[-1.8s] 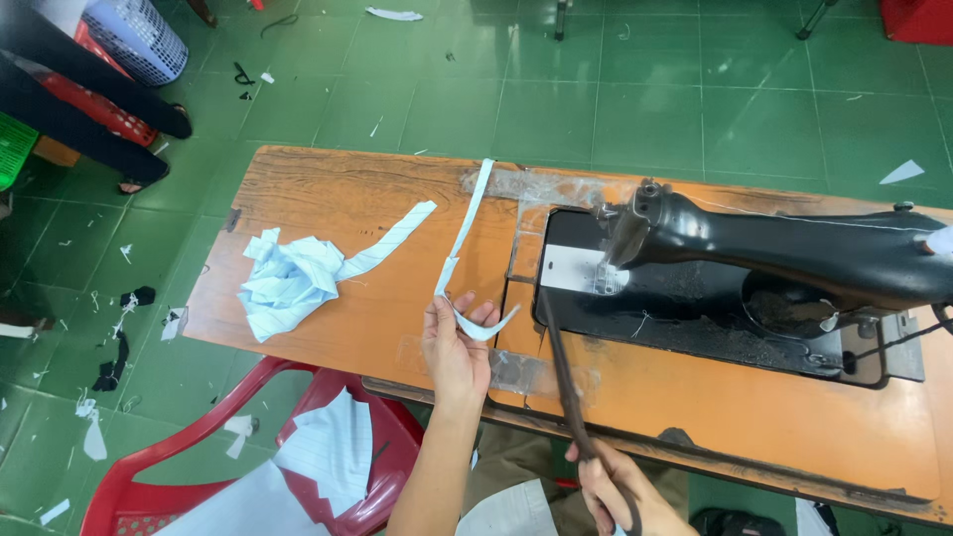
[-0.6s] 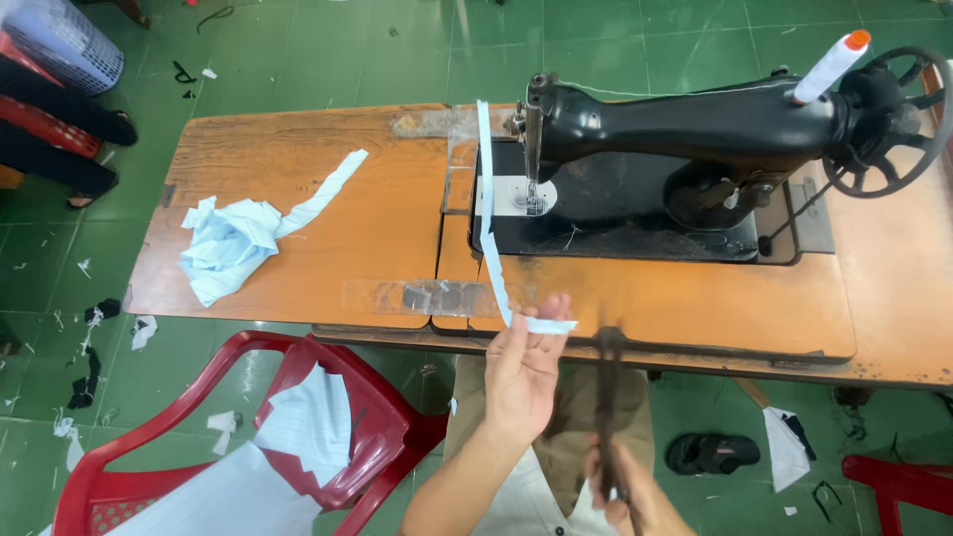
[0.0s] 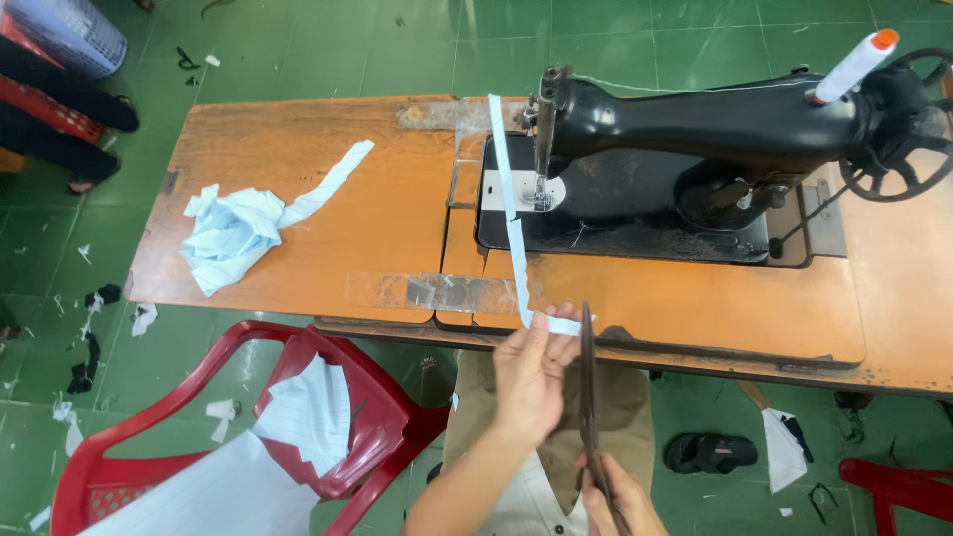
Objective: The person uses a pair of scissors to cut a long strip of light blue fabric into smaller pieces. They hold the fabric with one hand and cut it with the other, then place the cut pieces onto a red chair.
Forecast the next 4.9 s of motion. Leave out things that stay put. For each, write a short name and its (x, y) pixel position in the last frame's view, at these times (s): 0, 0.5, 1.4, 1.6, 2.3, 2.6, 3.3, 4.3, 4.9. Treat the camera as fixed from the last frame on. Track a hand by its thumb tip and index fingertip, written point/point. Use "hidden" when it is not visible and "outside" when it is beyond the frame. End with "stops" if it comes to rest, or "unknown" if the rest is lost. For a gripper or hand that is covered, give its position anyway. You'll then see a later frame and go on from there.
large dark metal scissors: (590, 420) (616, 495) (603, 511) (603, 506) (607, 509) (598, 486) (604, 504) (606, 511) (597, 487)
long narrow light blue fabric strip: (515, 231) (514, 252) (528, 277) (530, 276) (532, 276) (537, 290) (541, 279) (549, 285) (553, 296)
left hand: (541, 317)/(559, 312) (529, 387)/(533, 385) (555, 408)/(555, 414) (557, 408)/(556, 414) (562, 411)/(560, 420) (572, 436)/(568, 447) (564, 418)/(562, 427) (558, 424)/(556, 431) (574, 438)/(569, 448)
right hand: (588, 480)/(572, 465) outside outside outside outside outside outside outside outside

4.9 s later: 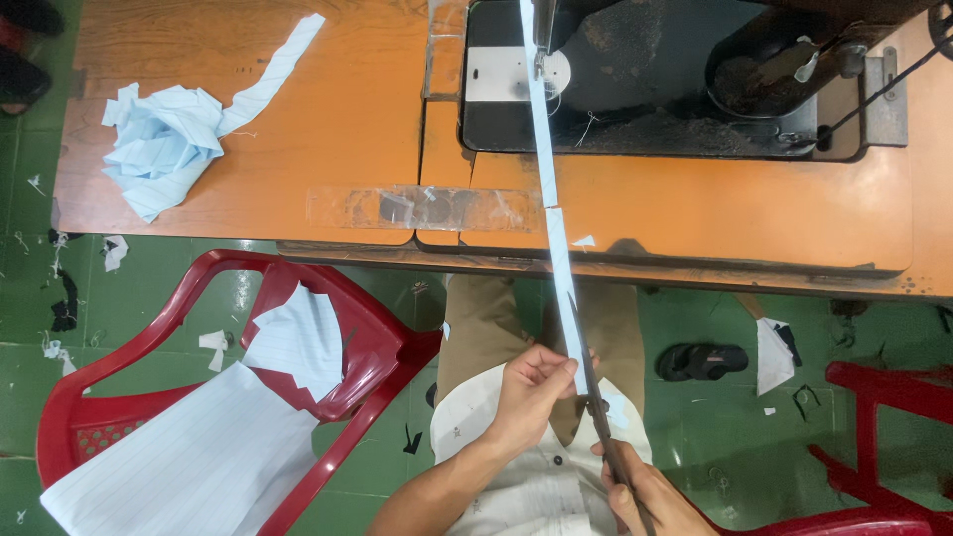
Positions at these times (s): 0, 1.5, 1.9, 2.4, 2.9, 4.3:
long narrow light blue fabric strip: (551, 205) (571, 223) (576, 230) (575, 224) (576, 222) (574, 209)
left hand: (574, 361)/(569, 372) (577, 323)/(573, 331) (579, 332)/(577, 341) (584, 328)/(581, 336) (586, 326)/(585, 333) (579, 307)/(577, 314)
right hand: (615, 483)/(589, 454) (634, 491)/(603, 459) (611, 473)/(591, 451) (615, 486)/(595, 452) (609, 476)/(599, 465) (622, 486)/(600, 467)

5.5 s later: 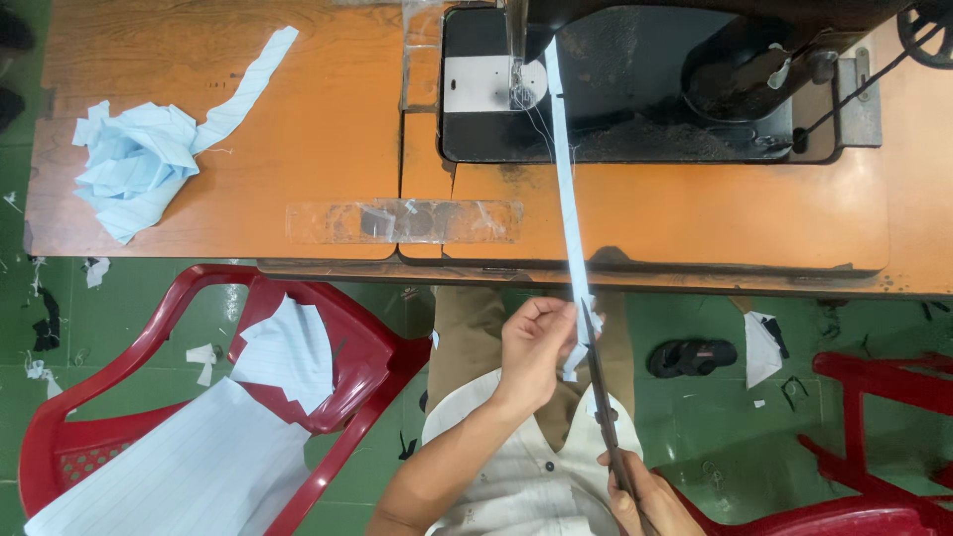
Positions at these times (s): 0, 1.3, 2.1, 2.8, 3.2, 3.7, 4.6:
large dark metal scissors: (605, 417) (607, 419) (611, 410) (623, 431) stops
long narrow light blue fabric strip: (570, 216) (568, 207) (583, 217) (608, 210) (604, 202) (599, 200) (604, 207)
left hand: (571, 306)/(566, 314) (575, 315)/(572, 326) (587, 349)/(579, 355) (621, 325)/(614, 333) (611, 324)/(608, 331) (603, 325)/(598, 335) (610, 309)/(606, 317)
right hand: (615, 487)/(595, 465) (610, 488)/(601, 467) (619, 481)/(596, 458) (629, 507)/(607, 476) (643, 508)/(607, 468) (637, 503)/(607, 475) (630, 499)/(611, 474)

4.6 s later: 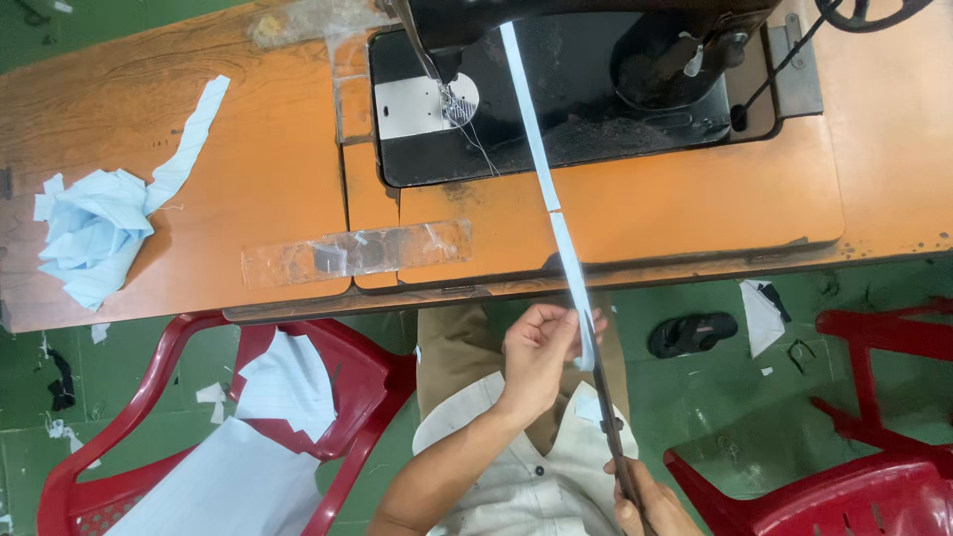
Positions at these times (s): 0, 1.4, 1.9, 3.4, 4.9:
left hand: (574, 312)/(571, 321) (574, 337)/(571, 345) (575, 336)/(573, 343) (575, 314)/(571, 322) (568, 313)/(572, 318)
right hand: (621, 497)/(605, 470) (618, 470)/(591, 449) (620, 482)/(594, 453) (619, 487)/(605, 467) (599, 491)/(601, 448)

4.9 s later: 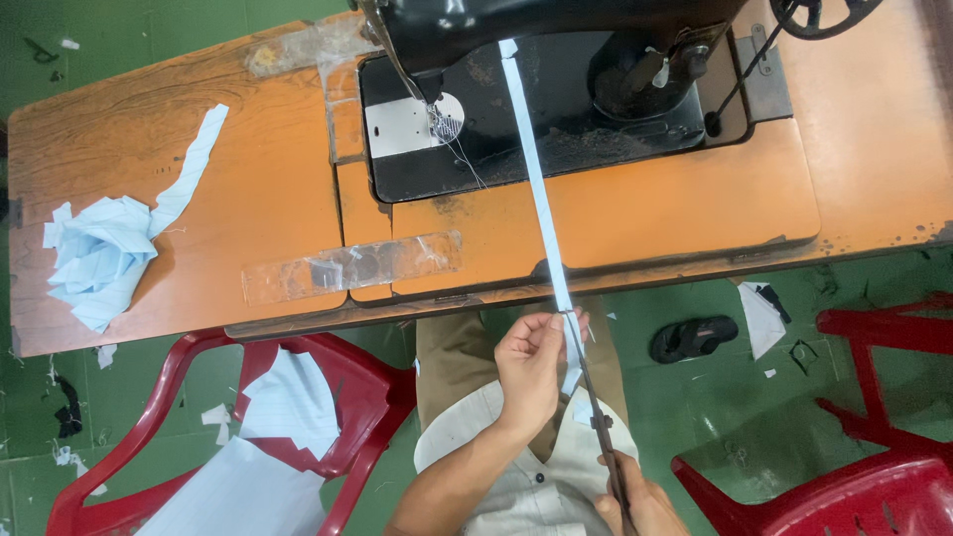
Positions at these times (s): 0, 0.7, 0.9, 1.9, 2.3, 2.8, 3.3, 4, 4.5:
left hand: (559, 319)/(563, 323) (560, 323)/(564, 329) (561, 340)/(562, 347) (566, 313)/(568, 319) (566, 317)/(567, 324) (567, 319)/(566, 326) (569, 351)/(567, 359) (571, 308)/(572, 314) (566, 307)/(569, 314)
right hand: (599, 496)/(601, 454) (627, 508)/(608, 492) (628, 488)/(600, 478) (623, 492)/(600, 465) (609, 492)/(596, 454) (611, 494)/(603, 477) (610, 467)/(585, 450) (623, 498)/(608, 468) (617, 494)/(605, 468)

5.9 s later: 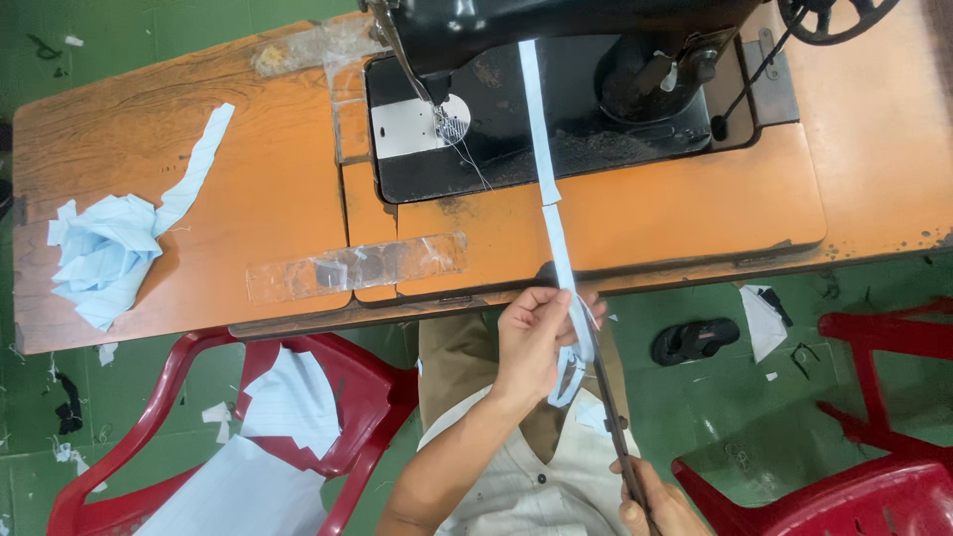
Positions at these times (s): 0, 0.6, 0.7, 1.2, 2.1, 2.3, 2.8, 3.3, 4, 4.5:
large dark metal scissors: (614, 424) (609, 427) (606, 415) (605, 413) (602, 413) (601, 409) (606, 410) (607, 415) (604, 428) (602, 412)
left hand: (566, 293)/(570, 301) (565, 300)/(567, 307) (568, 314)/(567, 320) (560, 305)/(564, 307) (568, 323)/(568, 330) (572, 330)/(569, 339) (576, 334)/(575, 340) (566, 304)/(563, 313) (561, 314)/(557, 323) (574, 343)/(571, 352)
right hand: (626, 493)/(612, 470) (625, 497)/(604, 470) (630, 486)/(601, 454) (614, 479)/(597, 455) (620, 484)/(595, 456) (612, 467)/(588, 450) (612, 476)/(595, 461) (619, 490)/(604, 456) (628, 494)/(600, 482) (617, 489)/(591, 465)

